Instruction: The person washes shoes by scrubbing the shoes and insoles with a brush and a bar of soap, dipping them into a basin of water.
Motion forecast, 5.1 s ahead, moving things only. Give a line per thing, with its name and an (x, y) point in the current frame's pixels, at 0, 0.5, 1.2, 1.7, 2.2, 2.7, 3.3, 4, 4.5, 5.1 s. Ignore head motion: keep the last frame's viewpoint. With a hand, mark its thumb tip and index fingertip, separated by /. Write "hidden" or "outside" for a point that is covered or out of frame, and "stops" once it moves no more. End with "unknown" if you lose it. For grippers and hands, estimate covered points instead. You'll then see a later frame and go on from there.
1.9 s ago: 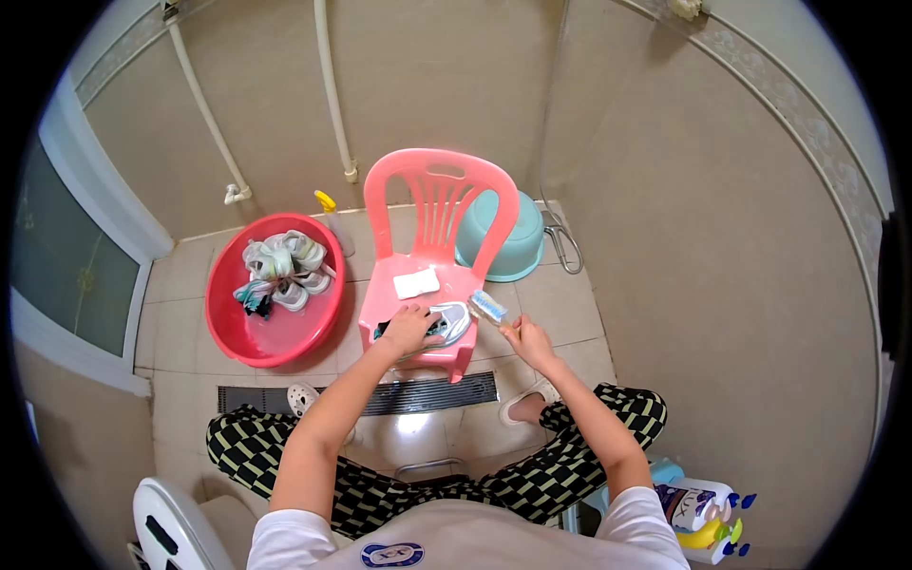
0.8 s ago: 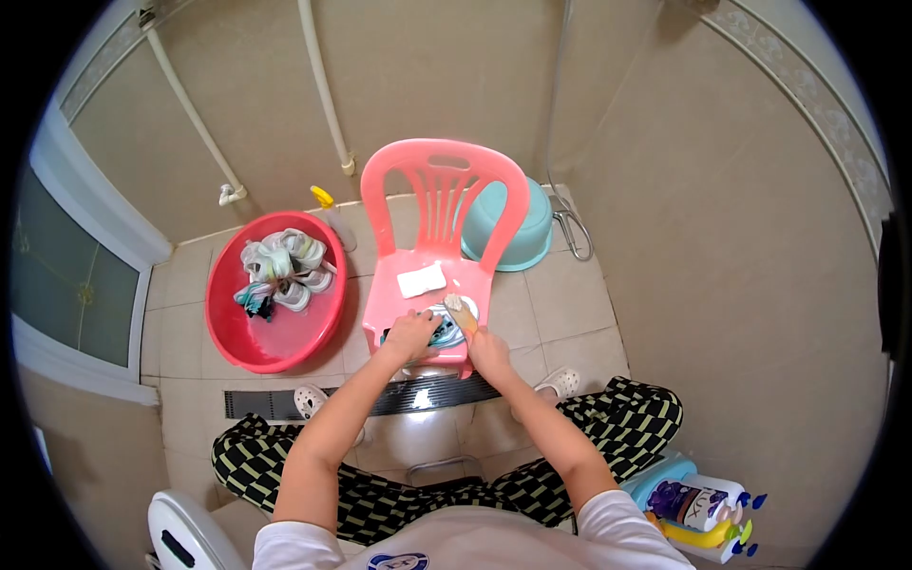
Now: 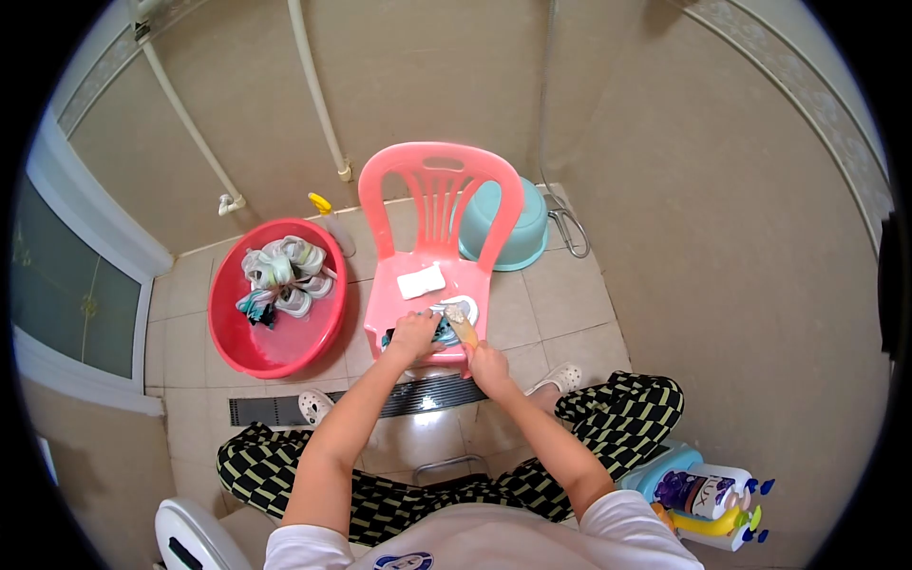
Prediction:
wooden scrub brush: (462, 326) (478, 319) (485, 307) (424, 312) (297, 300) (290, 313) (290, 322) (294, 300) (360, 235) (478, 279)
teal, black and white sneaker: (435, 328) (436, 325) (438, 325) (406, 332) (283, 326) (301, 345) stops
teal, black and white sneaker: (256, 306) (256, 306) (256, 306) (256, 306) (256, 306) (256, 306) (265, 317) (245, 316) (319, 250) (429, 297)
left hand: (441, 349)/(435, 322) (442, 350)/(437, 320) (445, 349)/(437, 322) (401, 341)/(405, 316) (273, 333)/(268, 309) (282, 326)/(278, 325) (251, 319)/(249, 325) (235, 310)/(229, 304) (284, 254)/(293, 251) (399, 300)/(405, 299)
right hand: (467, 345)/(479, 352) (478, 338)/(488, 350) (488, 318)/(484, 342) (435, 329)/(432, 354) (302, 310)/(321, 321) (290, 315)/(309, 317) (288, 322)/(305, 324) (293, 298)/(317, 299) (360, 256)/(372, 275) (465, 299)/(467, 314)

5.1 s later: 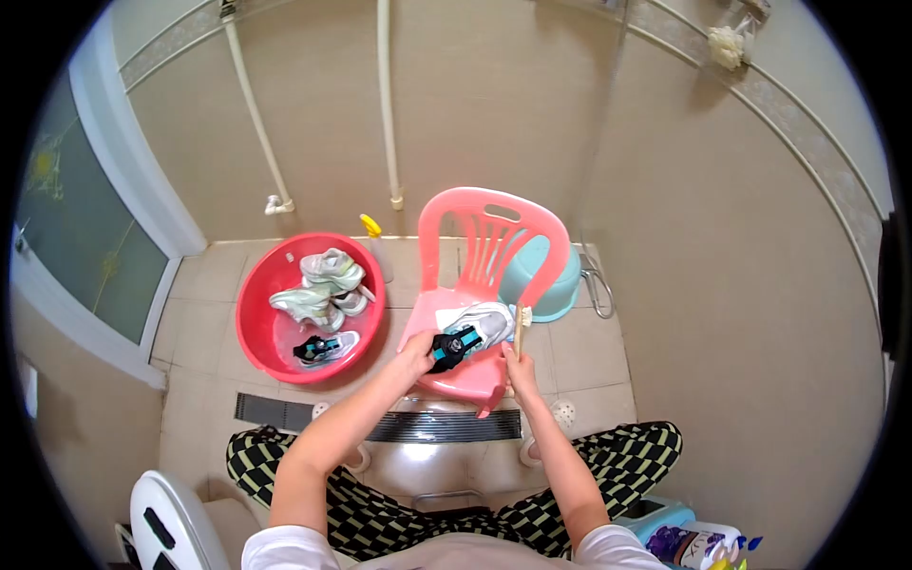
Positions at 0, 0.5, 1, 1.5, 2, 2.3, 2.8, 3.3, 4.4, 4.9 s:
wooden scrub brush: (520, 326) (391, 277) (351, 264) (346, 271) (352, 268) (329, 271) (286, 316) (311, 350) (322, 351) (309, 338)
teal, black and white sneaker: (469, 336) (373, 304) (337, 288) (337, 295) (344, 292) (318, 289) (291, 331) (306, 327) (308, 351) (309, 342)
white and pale green sneaker: (305, 304) (305, 304) (305, 304) (299, 327) (292, 279) (289, 275) (298, 285) stops
left hand: (442, 334)/(447, 334) (349, 278)/(359, 261) (326, 281)/(316, 258) (305, 318)/(302, 328) (286, 282)/(291, 286) (289, 281)/(294, 288) (285, 311)/(287, 318) (287, 344)/(288, 317) (311, 351)/(311, 340) (306, 351)/(307, 330)
right hand: (506, 343)/(504, 357) (396, 301)/(391, 314) (345, 282)/(355, 286) (341, 302)/(350, 292) (346, 299)/(357, 288) (326, 307)/(329, 280) (299, 330)/(295, 312) (328, 339)/(325, 331) (334, 342)/(336, 335) (322, 335)/(328, 331)

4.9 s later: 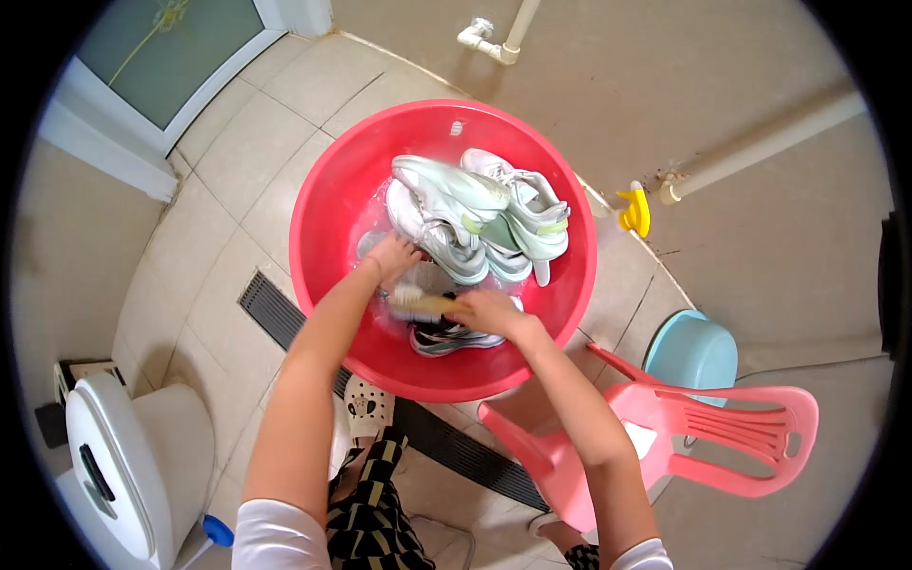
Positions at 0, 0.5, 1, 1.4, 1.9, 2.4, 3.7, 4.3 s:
wooden scrub brush: (423, 304) (404, 266) (419, 264) (413, 275) (414, 270) (416, 269) (727, 476) (669, 543)
teal, black and white sneaker: (406, 268) (387, 269) (391, 264) (387, 267) (390, 264) (393, 259) (685, 458) (625, 538)
left hand: (395, 283)/(414, 251) (389, 303)/(407, 261) (384, 288)/(393, 257) (397, 295)/(406, 259) (396, 267)/(404, 249) (397, 261)/(405, 248) (704, 440)/(673, 427) (627, 518)/(628, 506)
right hand: (450, 319)/(460, 310) (418, 290)/(427, 272) (423, 293)/(438, 277) (427, 299)/(437, 276) (423, 298)/(443, 278) (421, 296)/(441, 276) (692, 505)/(674, 489) (634, 564)/(626, 559)

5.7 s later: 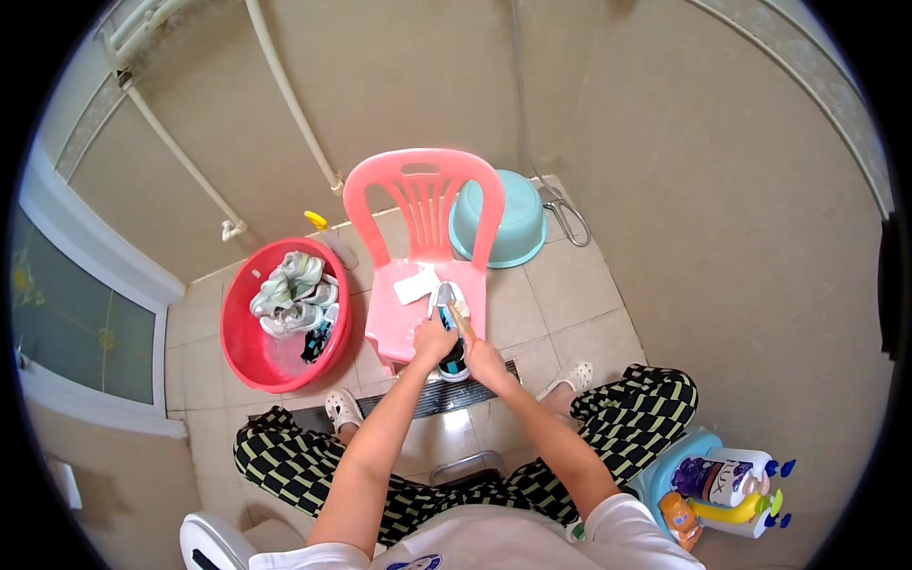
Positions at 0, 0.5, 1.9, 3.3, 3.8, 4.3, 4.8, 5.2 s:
wooden scrub brush: (460, 319) (460, 310) (462, 295) (463, 304) (458, 284) (466, 329) (463, 305) (458, 286)
right hand: (467, 336)/(474, 352) (467, 325)/(480, 334) (462, 309)/(475, 314) (466, 319)/(481, 324) (459, 297)/(470, 304) (474, 347)/(484, 355) (469, 324)/(481, 331) (462, 300)/(473, 308)

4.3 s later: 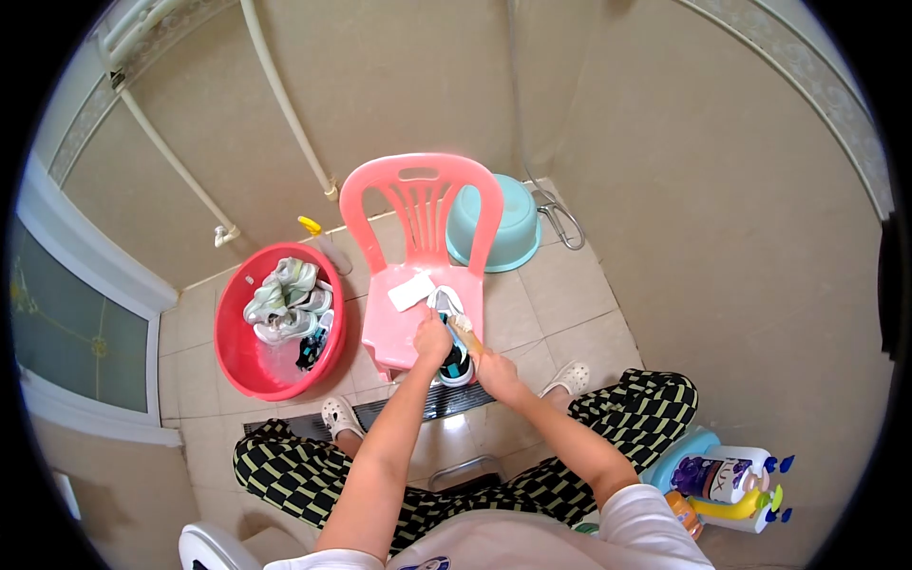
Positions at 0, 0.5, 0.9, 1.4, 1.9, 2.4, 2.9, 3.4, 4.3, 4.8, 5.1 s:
wooden scrub brush: (466, 335) (462, 311) (456, 292) (470, 294) (467, 291) (460, 334) (462, 354) (450, 299) (469, 357) (460, 330) (451, 303)
left hand: (442, 326)/(432, 312) (440, 327)/(432, 313) (441, 325)/(433, 310) (474, 349)/(438, 308) (446, 338)/(428, 325) (441, 329)/(427, 324) stops
right hand: (474, 353)/(484, 360) (469, 329)/(480, 336) (461, 306)/(472, 314) (474, 305)/(480, 318) (469, 308)/(481, 315) (465, 351)/(474, 362) (470, 371)/(480, 384) (455, 312)/(461, 327) (480, 376)/(487, 386) (466, 344)/(474, 357) (456, 318)/(466, 329)

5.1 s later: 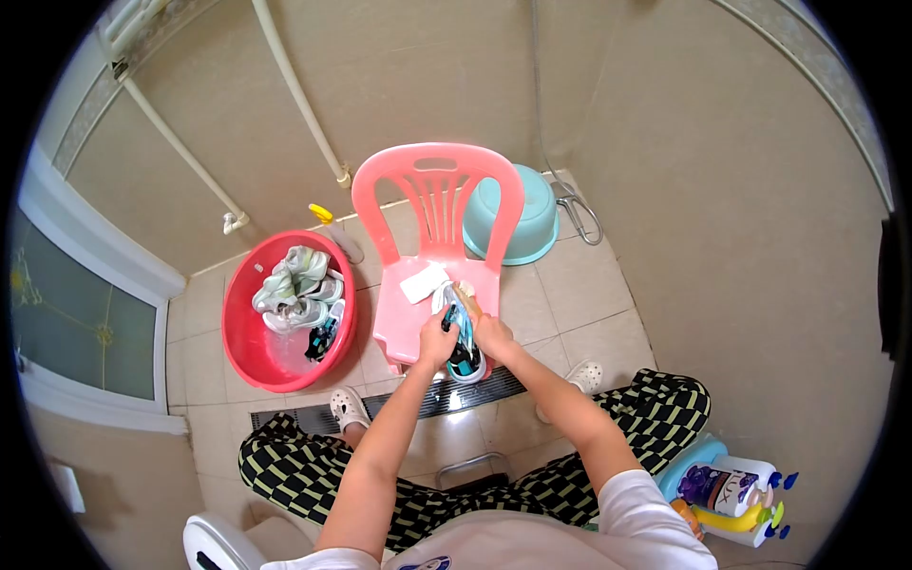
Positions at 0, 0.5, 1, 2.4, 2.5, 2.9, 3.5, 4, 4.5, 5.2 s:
wooden scrub brush: (466, 299) (469, 307) (485, 353) (469, 276) (468, 282) (478, 318) (485, 322) (482, 319) (474, 326) (470, 288)
teal, black and white sneaker: (459, 333) (460, 334) (457, 334) (456, 311) (455, 306) (453, 300) (450, 294) (451, 302) (447, 304) (449, 295)
left hand: (455, 324)/(447, 305) (456, 325)/(447, 306) (455, 325)/(445, 307) (452, 301)/(446, 283) (452, 296)/(446, 280) (452, 289)/(445, 273) (468, 305)/(421, 300) (444, 317)/(430, 307) (450, 312)/(419, 312) (451, 305)/(436, 318)
right hand: (471, 315)/(481, 326) (475, 319)/(484, 333) (494, 372)/(500, 384) (472, 291)/(477, 303) (473, 296)/(478, 308) (483, 333)/(489, 346) (489, 337)/(493, 353) (485, 338)/(494, 348) (479, 346)/(492, 354) (471, 309)/(480, 317)

